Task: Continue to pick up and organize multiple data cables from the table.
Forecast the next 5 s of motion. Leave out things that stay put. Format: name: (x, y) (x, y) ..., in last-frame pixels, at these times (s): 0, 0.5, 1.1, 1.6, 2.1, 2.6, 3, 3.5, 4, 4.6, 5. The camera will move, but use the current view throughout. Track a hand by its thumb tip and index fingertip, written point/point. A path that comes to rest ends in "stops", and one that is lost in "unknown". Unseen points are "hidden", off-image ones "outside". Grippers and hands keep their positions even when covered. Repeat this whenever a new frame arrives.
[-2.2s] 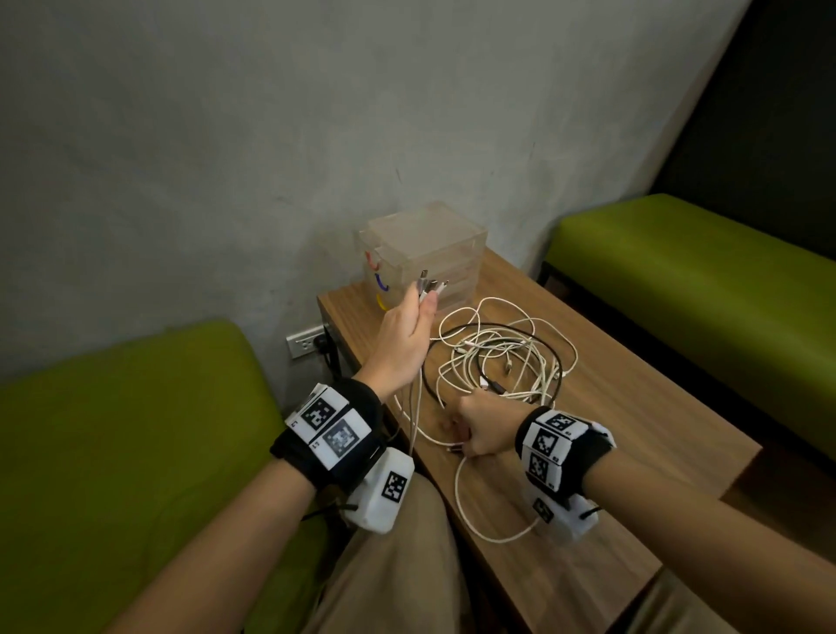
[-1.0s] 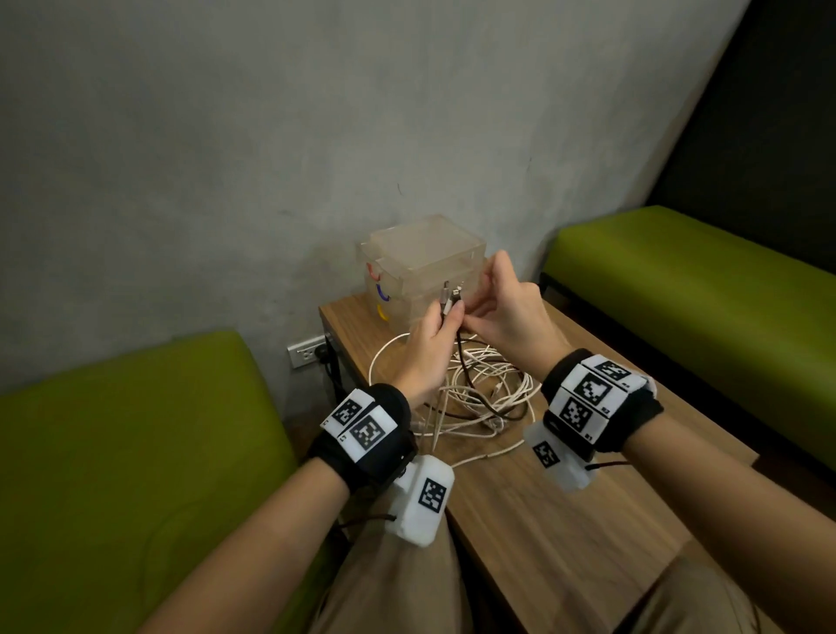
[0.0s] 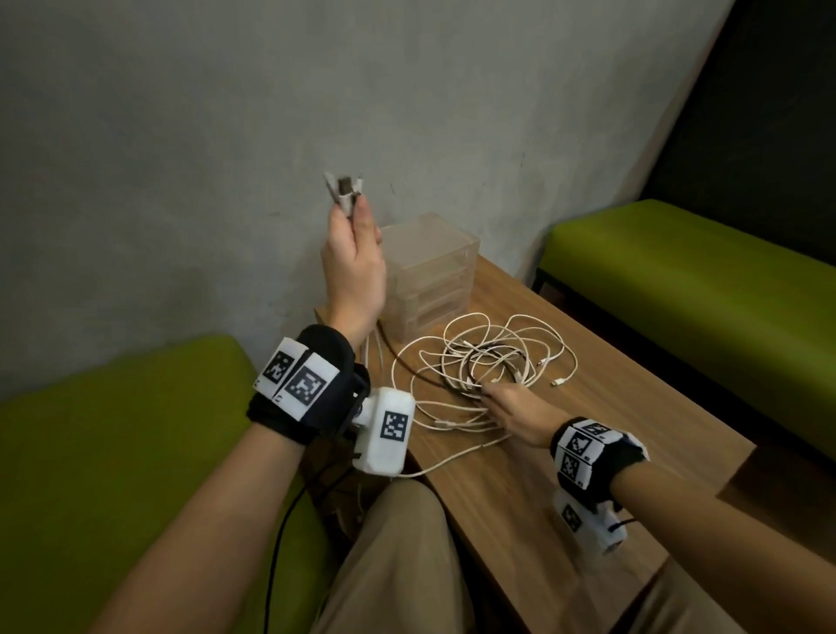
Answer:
bunch of data cables: (346, 199) (489, 336) (484, 345) (479, 331) (372, 229) (502, 342) (506, 358) (452, 264) (437, 276) (483, 319) (485, 329)
black data cable: (431, 376) (460, 430) (468, 438) (447, 429) (452, 328) (462, 429) (484, 437) (485, 331) (482, 342) (485, 338) (410, 347)
tangle of white cables: (486, 363) (486, 363) (486, 363) (486, 363) (504, 386) (516, 390) (524, 403) (516, 391) (494, 392) (499, 397) (503, 406)
left hand: (360, 194)/(377, 218) (496, 342)/(488, 351) (491, 351)/(484, 364) (489, 335)/(488, 357) (381, 231)/(392, 258) (495, 347)/(496, 334) (508, 358)/(500, 365) (455, 268)/(456, 302) (441, 275)/(440, 308) (480, 326)/(473, 327) (487, 331)/(477, 343)
right hand: (481, 397)/(485, 408) (490, 363)/(490, 370) (486, 367)/(495, 366) (493, 383)/(475, 368) (520, 391)/(515, 393) (505, 370)/(506, 379) (508, 375)/(506, 378) (514, 379)/(509, 375) (498, 383)/(488, 364) (495, 349)/(498, 356) (478, 377)/(481, 379)

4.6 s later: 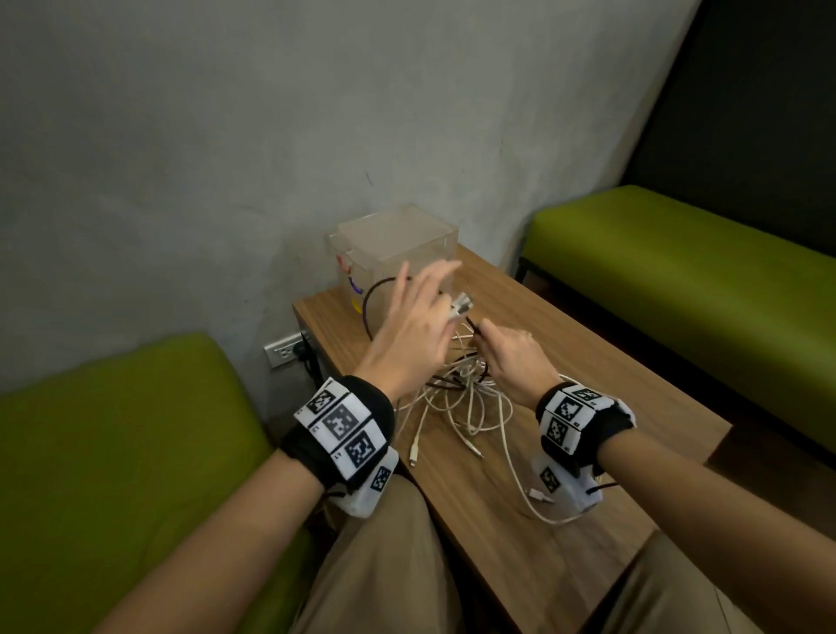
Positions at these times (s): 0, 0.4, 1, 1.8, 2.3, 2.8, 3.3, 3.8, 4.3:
bunch of data cables: (460, 307) (463, 318) (462, 265) (443, 251) (462, 309) (478, 347) (456, 301) (459, 314) (481, 303)
black data cable: (464, 327) (388, 339) (462, 344) (459, 345) (466, 351) (381, 321) (452, 370) (450, 377) (410, 322)
tangle of white cables: (468, 386) (470, 396) (474, 387) (471, 385) (474, 387) (478, 405) (474, 389) (470, 391) (473, 400)
left hand: (457, 314)/(451, 316) (465, 320)/(456, 333) (464, 270)/(465, 293) (447, 257)/(455, 276) (463, 314)/(458, 313) (479, 347)/(474, 353) (460, 308)/(455, 328) (458, 319)/(451, 336) (485, 306)/(478, 324)
right hand: (475, 338)/(477, 345) (458, 367)/(461, 368) (493, 378)/(496, 372) (468, 381)/(469, 366) (471, 372)/(477, 370) (457, 381)/(461, 367) (470, 390)/(482, 387) (456, 381)/(475, 371) (457, 386)/(453, 371)

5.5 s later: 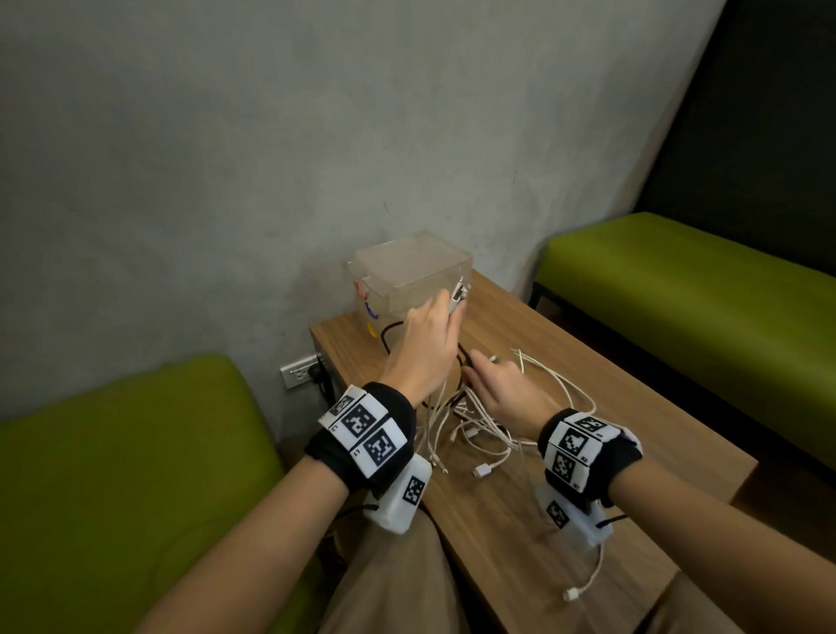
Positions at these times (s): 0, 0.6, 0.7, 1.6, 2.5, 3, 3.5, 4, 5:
bunch of data cables: (457, 294) (476, 357) (470, 354) (457, 354) (435, 267) (417, 270) (233, 241) (166, 253) (265, 256)
black data cable: (461, 356) (461, 297) (464, 296) (492, 311) (484, 322) (479, 315) (383, 292) (197, 424) (281, 410)
tangle of white cables: (481, 416) (489, 416) (490, 416) (490, 419) (501, 399) (491, 404) stops
left hand: (463, 302)/(459, 322) (480, 358)/(480, 361) (472, 357)/(478, 361) (465, 356)/(470, 359) (444, 269)/(456, 297) (425, 274)/(434, 301) (238, 240)/(275, 250) (180, 249)/(197, 271) (264, 251)/(291, 273)
right hand: (459, 370)/(463, 379) (482, 344)/(485, 359) (478, 343)/(482, 359) (487, 302)/(491, 324) (457, 421)/(473, 400) (479, 349)/(470, 335) (295, 367)/(315, 397) (276, 388)/(271, 382) (282, 351)/(288, 371)

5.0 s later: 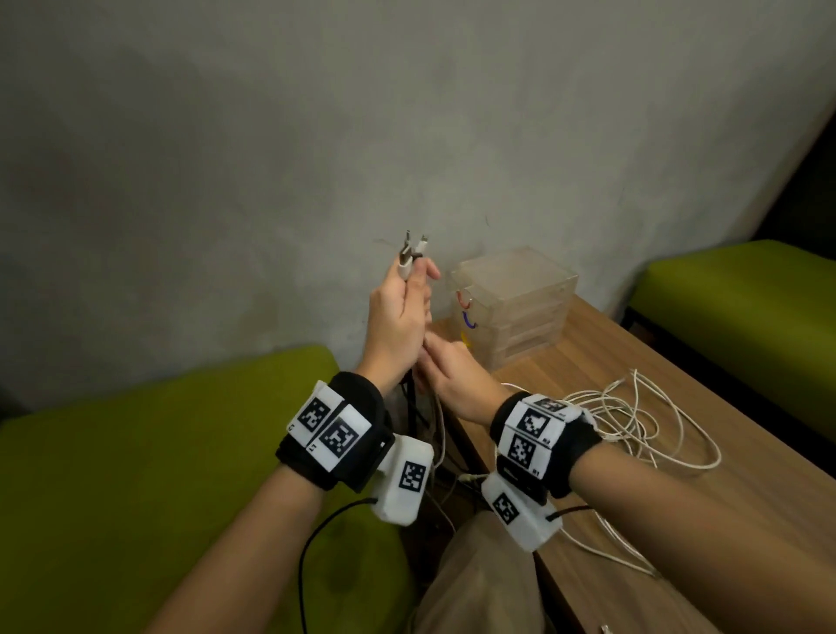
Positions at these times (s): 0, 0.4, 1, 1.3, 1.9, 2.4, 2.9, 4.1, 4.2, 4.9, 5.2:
bunch of data cables: (410, 259) (405, 265) (479, 306) (476, 318) (485, 325) (542, 328) (515, 314) (464, 235) (434, 218) (548, 309) (542, 314)
black data cable: (410, 399) (417, 394) hidden hidden hidden hidden hidden hidden hidden (503, 424) (510, 433)
white data cable: hidden (475, 482) (477, 478) (478, 458) (554, 341) (559, 338) (533, 424) (506, 383) (507, 368) (560, 367) (537, 365)
left hand: (417, 255)/(437, 276) (411, 264)/(421, 288) (487, 313)/(498, 330) (481, 323)/(488, 346) (504, 326)/(505, 335) (559, 335)/(554, 338) (522, 320)/(533, 332) (480, 234)/(489, 260) (446, 219)/(461, 243) (555, 309)/(558, 343) (544, 312)/(553, 341)
right hand: (410, 346)/(410, 365) (450, 448)/(445, 436) (483, 477)/(484, 463) (490, 450)/(490, 448) (545, 351)/(540, 357) (545, 357)/(538, 356) (525, 373)/(524, 374) (482, 408)/(497, 432) (503, 396)/(501, 421) (547, 322)/(551, 328) (550, 334)/(547, 321)

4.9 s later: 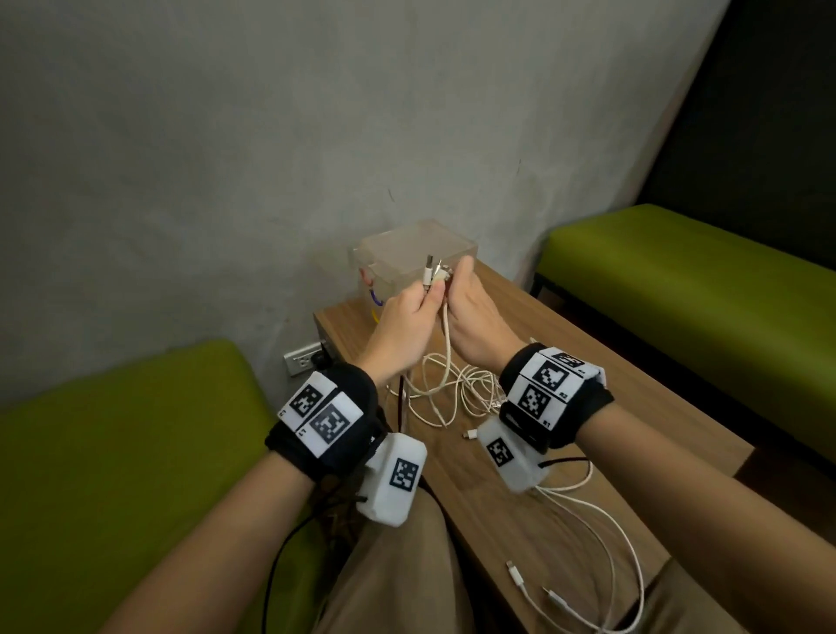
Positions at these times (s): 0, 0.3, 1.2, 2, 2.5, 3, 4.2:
bunch of data cables: (435, 276) (430, 282) (383, 257) (448, 298) (375, 231) (437, 277) (400, 275)
black data cable: (400, 399) (407, 406) (393, 391) (395, 382) (396, 377) hidden hidden
tangle of white cables: (470, 388) (470, 388) (483, 398) (474, 401) (471, 396) (476, 405) (476, 405)
white data cable: (447, 333) (423, 335) (437, 337) (472, 324) (433, 326) (452, 346) (424, 341)
left hand: (443, 276)/(448, 310) (433, 280)/(442, 309) (380, 252)/(396, 285) (446, 296)/(459, 325) (373, 232)/(400, 260) (440, 276)/(451, 309) (402, 273)/(412, 309)
right hand: (440, 290)/(443, 295) (440, 301)/(441, 289) (456, 389)/(458, 388) (452, 352)/(456, 358) (477, 404)/(484, 406) (494, 362)/(505, 378) (457, 358)/(467, 372)

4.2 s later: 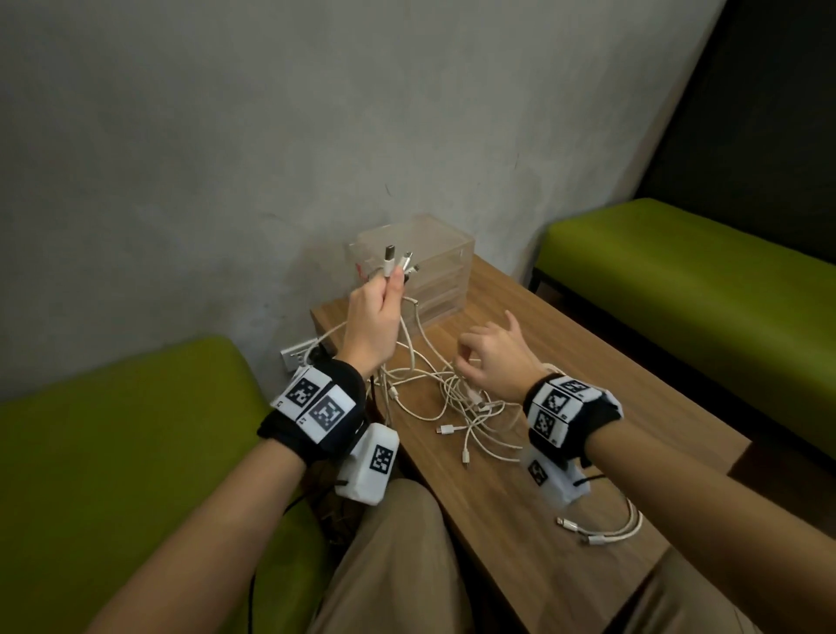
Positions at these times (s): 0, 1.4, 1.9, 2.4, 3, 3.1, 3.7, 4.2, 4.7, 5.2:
bunch of data cables: (396, 267) (280, 286) (242, 252) (178, 225) (286, 258) (289, 260) (322, 298) (397, 275) (227, 193) (286, 214)
white data cable: (421, 333) (293, 371) (306, 366) (250, 359) hidden hidden hidden hidden hidden hidden
white data cable: hidden hidden hidden hidden hidden hidden (428, 360) (415, 307) (390, 308) (413, 293)
left hand: (398, 265)/(408, 301) (278, 283)/(295, 313) (256, 264)/(275, 275) (193, 239)/(220, 245) (291, 265)/(315, 257) (298, 268)/(316, 253) (332, 303)/(345, 323) (409, 278)/(435, 285) (245, 185)/(280, 206) (304, 218)/(334, 246)
right hand: (454, 351)/(464, 365) (297, 333)/(301, 335) (336, 338)/(283, 307) (296, 356)/(280, 311) (352, 339)/(323, 315) (388, 333)/(368, 325) (432, 349)/(439, 353) (411, 294)/(415, 300) (443, 350)/(447, 369) (482, 341)/(482, 358)

